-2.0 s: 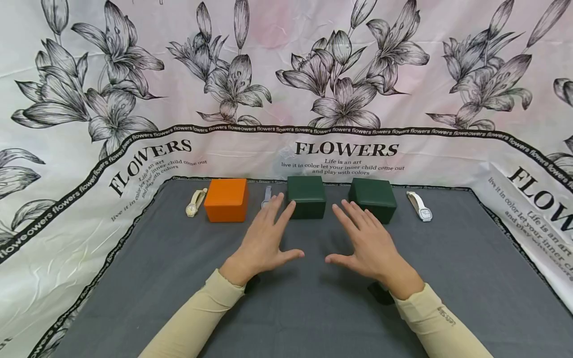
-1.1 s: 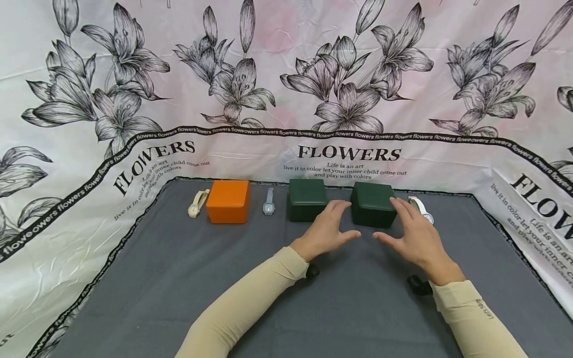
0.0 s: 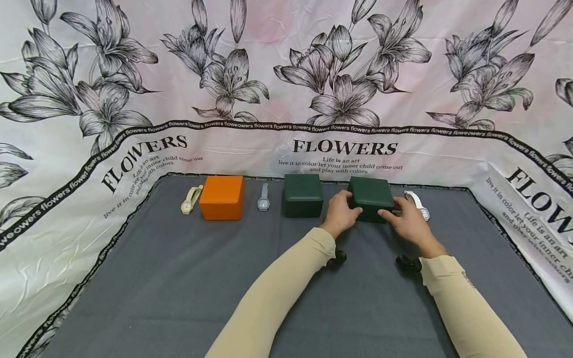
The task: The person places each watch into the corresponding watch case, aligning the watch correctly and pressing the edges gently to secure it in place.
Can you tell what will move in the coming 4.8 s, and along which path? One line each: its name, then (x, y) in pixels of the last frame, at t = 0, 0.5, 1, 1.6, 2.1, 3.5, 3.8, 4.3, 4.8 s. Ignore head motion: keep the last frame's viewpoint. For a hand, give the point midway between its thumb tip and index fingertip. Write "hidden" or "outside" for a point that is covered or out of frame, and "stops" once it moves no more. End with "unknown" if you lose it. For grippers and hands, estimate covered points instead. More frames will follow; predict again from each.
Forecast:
dark green watch box: (371, 199) (371, 206) (363, 223) (340, 230) (319, 231) (310, 234) stops
left hand: (360, 201) (360, 209) (349, 229) (326, 238) (307, 240) (296, 247) stops
right hand: (387, 203) (388, 213) (378, 233) (356, 242) (335, 244) (325, 239) (325, 239) (326, 233) (327, 217)

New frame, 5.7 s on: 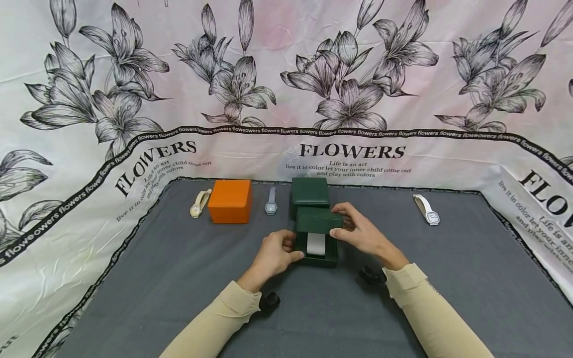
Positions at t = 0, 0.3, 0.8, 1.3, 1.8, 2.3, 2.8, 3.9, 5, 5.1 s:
left hand: (305, 244) (304, 245) (305, 246) (305, 246) (305, 246) (305, 247) (309, 243) (322, 240) stops
right hand: (335, 219) (335, 219) (336, 220) (338, 207) (337, 192) (338, 198) (352, 215) (422, 209) (430, 215) (430, 216)

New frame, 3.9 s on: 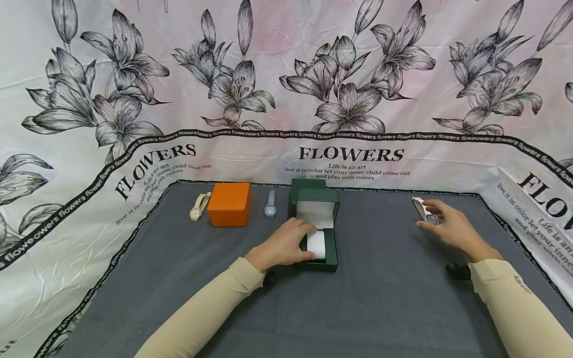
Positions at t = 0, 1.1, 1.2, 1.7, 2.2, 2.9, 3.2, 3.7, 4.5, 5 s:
white wristwatch: (429, 215) (428, 216) (428, 215) (422, 216) (405, 217) (372, 220) (367, 223) (356, 229) (338, 236) (337, 236)
white watch cushion: (316, 245) (316, 245) (316, 245) (316, 245) (316, 242) (317, 239) (318, 238) (325, 237) stops
left hand: (321, 243) (321, 245) (321, 245) (321, 243) (323, 241) (323, 237) stops
right hand: (421, 211) (429, 217) (429, 218) (427, 217) (413, 216) (382, 220) (377, 225) (368, 230) (351, 238) (350, 238)

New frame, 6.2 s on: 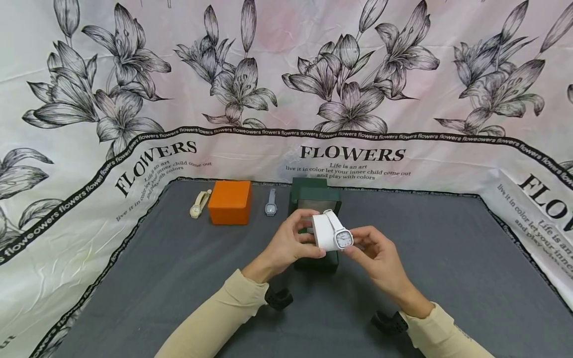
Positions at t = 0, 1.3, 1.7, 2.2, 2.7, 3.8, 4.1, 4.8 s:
white wristwatch: (341, 234) (341, 232) (338, 233) (340, 246) (340, 254) (338, 247) stops
white watch cushion: (326, 233) (326, 231) (326, 230) (330, 238) (331, 244) stops
left hand: (326, 233) (324, 229) (326, 229) (328, 235) (331, 241) (332, 237) (332, 239) (334, 242)
right hand: (351, 242) (348, 241) (345, 242) (347, 240) (347, 247) (342, 251) (340, 250) (341, 246)

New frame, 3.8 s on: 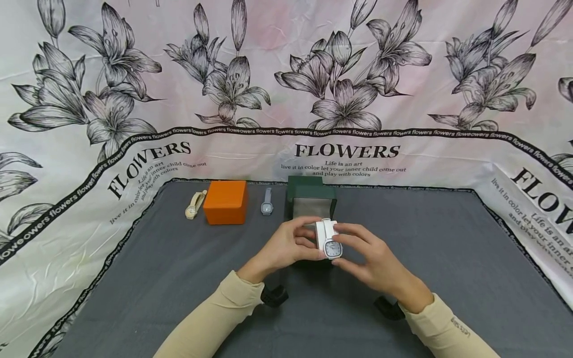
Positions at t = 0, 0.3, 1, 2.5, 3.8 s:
white wristwatch: (332, 246) (330, 244) (331, 243) (328, 243) (314, 237)
white watch cushion: (326, 239) (326, 239) (328, 242) (325, 244) (313, 240)
left hand: (327, 236) (327, 238) (329, 241) (326, 241) (314, 238)
right hand: (336, 250) (335, 249) (335, 245) (336, 246) (322, 239)

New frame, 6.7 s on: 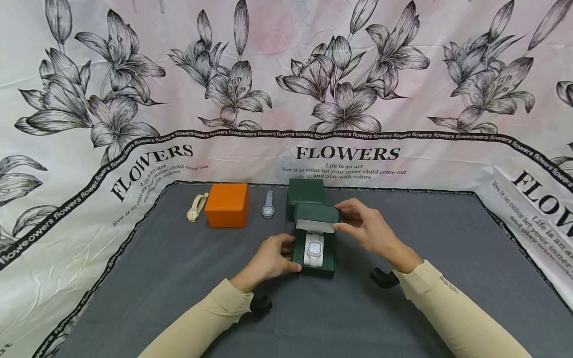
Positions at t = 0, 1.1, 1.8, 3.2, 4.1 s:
dark green watch box: (315, 241) (316, 243) (317, 241) (357, 233) (382, 201)
left hand: (303, 253) (304, 252) (305, 251) (345, 239) (372, 205)
right hand: (338, 217) (339, 254) (339, 249) (378, 235) (402, 200)

